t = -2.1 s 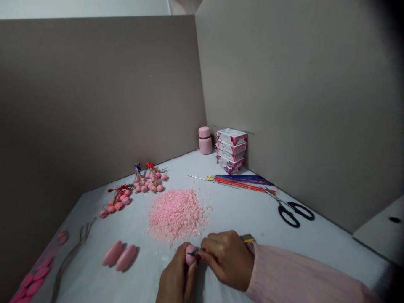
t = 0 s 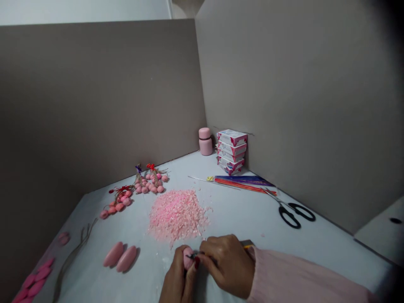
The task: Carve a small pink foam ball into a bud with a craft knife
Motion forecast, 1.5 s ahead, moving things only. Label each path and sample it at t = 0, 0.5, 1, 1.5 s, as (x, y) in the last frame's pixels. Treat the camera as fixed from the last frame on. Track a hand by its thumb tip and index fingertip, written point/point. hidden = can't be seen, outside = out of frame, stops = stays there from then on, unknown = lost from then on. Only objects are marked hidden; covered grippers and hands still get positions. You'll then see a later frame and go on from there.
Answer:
yellow-handled craft knife: (220, 252) (222, 241) (219, 251) (222, 242)
left hand: (195, 257)/(195, 260) (192, 258)/(190, 248) (195, 258)/(194, 249) (197, 262)/(196, 251)
right hand: (199, 256)/(206, 264) (203, 237)/(209, 249) (200, 258)/(206, 265) (203, 238)/(208, 249)

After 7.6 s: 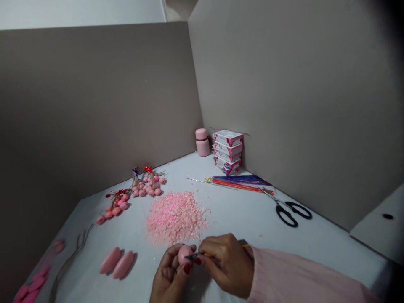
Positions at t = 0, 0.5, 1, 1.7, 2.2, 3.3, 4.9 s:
small pink foam ball: (185, 256) (186, 258) (188, 261) (181, 265) (183, 262) (183, 266) (187, 259)
yellow-handled craft knife: (217, 252) (216, 251) (220, 241) (217, 248) (214, 256) (214, 259) (218, 252)
left hand: (189, 260)/(185, 249) (192, 261)/(187, 252) (191, 266)/(189, 254) (179, 247)/(189, 265) (178, 257)/(187, 255) (175, 258)/(181, 274) (188, 260)/(192, 256)
right hand: (198, 257)/(203, 266) (198, 255)/(203, 266) (201, 237)/(209, 252) (198, 249)/(206, 262) (195, 261)/(201, 272) (194, 263)/(204, 277) (199, 252)/(207, 267)

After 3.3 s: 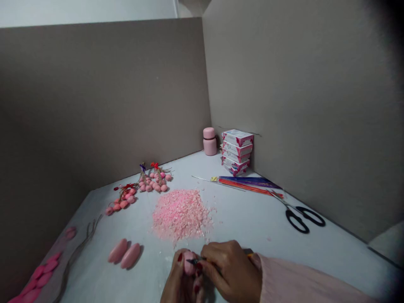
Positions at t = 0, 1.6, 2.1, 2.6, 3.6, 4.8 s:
small pink foam ball: (189, 262) (193, 254) stops
yellow-handled craft knife: (220, 258) (225, 251) (224, 252) (228, 244) (224, 252) (223, 251)
left hand: (182, 253)/(187, 269) (195, 256)/(198, 253) (198, 257)/(195, 247) (200, 259)/(196, 247) (200, 256)/(195, 246) (197, 254)/(196, 247)
right hand: (201, 259)/(210, 274) (205, 249)/(213, 265) (205, 254)/(213, 269) (208, 241)/(213, 254) (205, 258)/(213, 268) (203, 255)/(210, 267)

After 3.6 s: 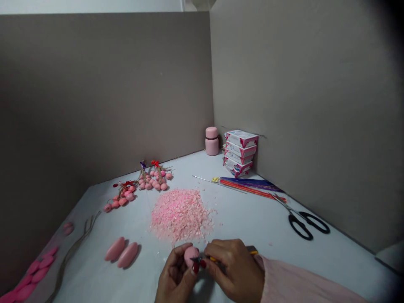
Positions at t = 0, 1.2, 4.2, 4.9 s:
small pink foam ball: (191, 257) (192, 254) (192, 261) (183, 262)
yellow-handled craft knife: (224, 257) (223, 256) (225, 256) (232, 240)
left hand: (199, 260)/(194, 249) (196, 257)/(195, 249) (198, 264)/(193, 252) (188, 262)/(189, 250)
right hand: (204, 261)/(212, 272) (202, 258)/(209, 271) (205, 260)/(211, 273) (210, 235)/(214, 248)

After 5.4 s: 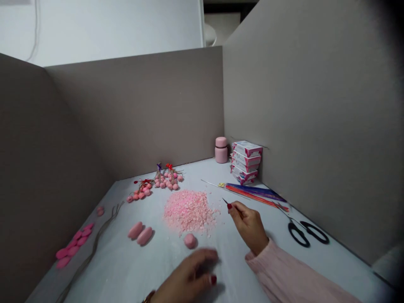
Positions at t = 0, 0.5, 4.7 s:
small pink foam ball: (190, 241) (190, 241) (191, 206)
yellow-handled craft knife: (241, 215) (252, 212) (219, 234)
left hand: (215, 280)/(220, 260) (254, 256)/(261, 240) (197, 223)/(194, 220)
right hand: (229, 207)/(232, 217) (245, 203)/(243, 210) (204, 230)/(199, 233)

